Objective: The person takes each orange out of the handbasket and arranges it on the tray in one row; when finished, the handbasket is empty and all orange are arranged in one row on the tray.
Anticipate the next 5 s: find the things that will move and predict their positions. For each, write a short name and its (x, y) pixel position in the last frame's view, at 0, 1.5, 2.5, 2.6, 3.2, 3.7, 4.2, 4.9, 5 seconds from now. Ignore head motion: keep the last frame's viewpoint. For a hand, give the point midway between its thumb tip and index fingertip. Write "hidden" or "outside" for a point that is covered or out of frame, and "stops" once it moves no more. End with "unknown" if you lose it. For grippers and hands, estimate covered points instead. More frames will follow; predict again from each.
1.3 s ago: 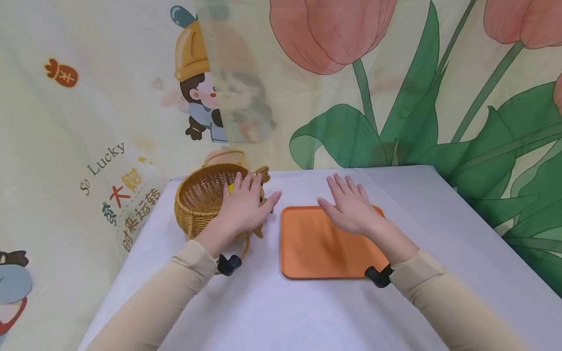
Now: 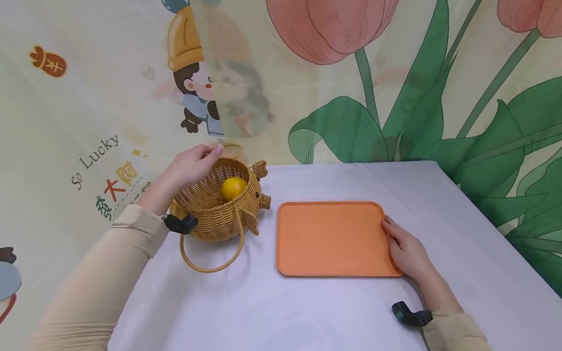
left hand: (217, 150) (231, 188) (237, 186) (237, 188) (233, 184) (232, 184) (232, 186) (231, 180) (230, 179)

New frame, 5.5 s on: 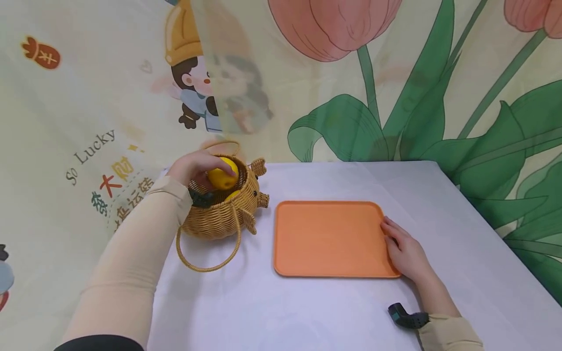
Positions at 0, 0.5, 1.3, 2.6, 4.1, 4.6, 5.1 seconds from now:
yellow-orange round orange: (223, 174) (233, 159) (289, 171) (326, 206) (350, 206) stops
left hand: (227, 169) (238, 156) (293, 172) (327, 206) (351, 201) stops

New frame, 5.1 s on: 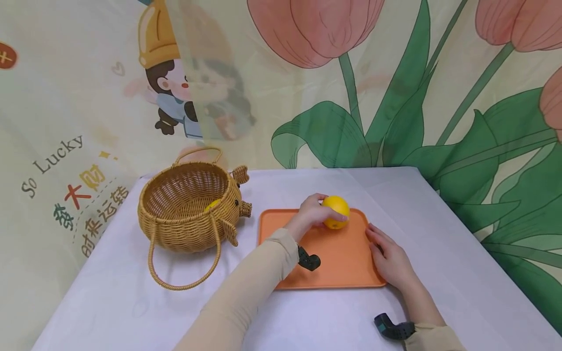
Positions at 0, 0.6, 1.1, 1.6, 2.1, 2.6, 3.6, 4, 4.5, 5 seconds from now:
left hand: (336, 208) (336, 206) (335, 206) (332, 203) (317, 188) (264, 153) (215, 156) (208, 161) (209, 164) (216, 177)

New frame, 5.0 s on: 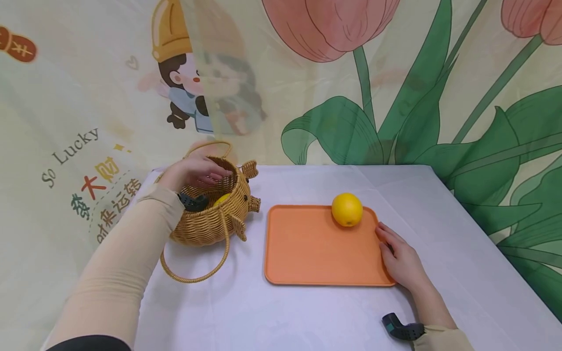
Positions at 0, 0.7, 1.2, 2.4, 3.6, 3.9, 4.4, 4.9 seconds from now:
yellow-orange round orange: (223, 201) (223, 201) (223, 201) (217, 190) (215, 183) (211, 179) (209, 167) (241, 164)
left hand: (225, 172) (228, 192) (227, 201) (220, 181) (218, 172) (216, 169) (218, 155) (248, 154)

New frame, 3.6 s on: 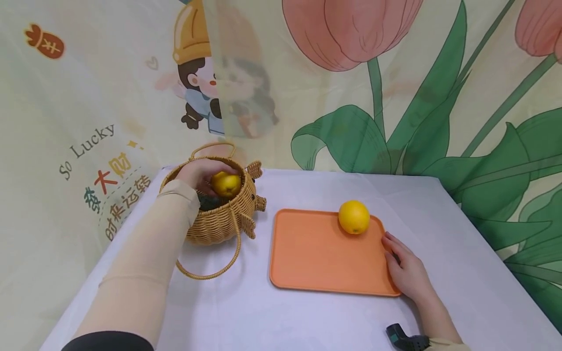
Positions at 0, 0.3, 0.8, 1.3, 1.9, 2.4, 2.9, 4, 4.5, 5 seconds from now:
yellow-orange round orange: (226, 183) (222, 180) (222, 167) (253, 166) (293, 189) (303, 209) (308, 214) stops
left hand: (229, 173) (227, 170) (231, 156) (261, 156) (299, 182) (306, 203) (310, 206) stops

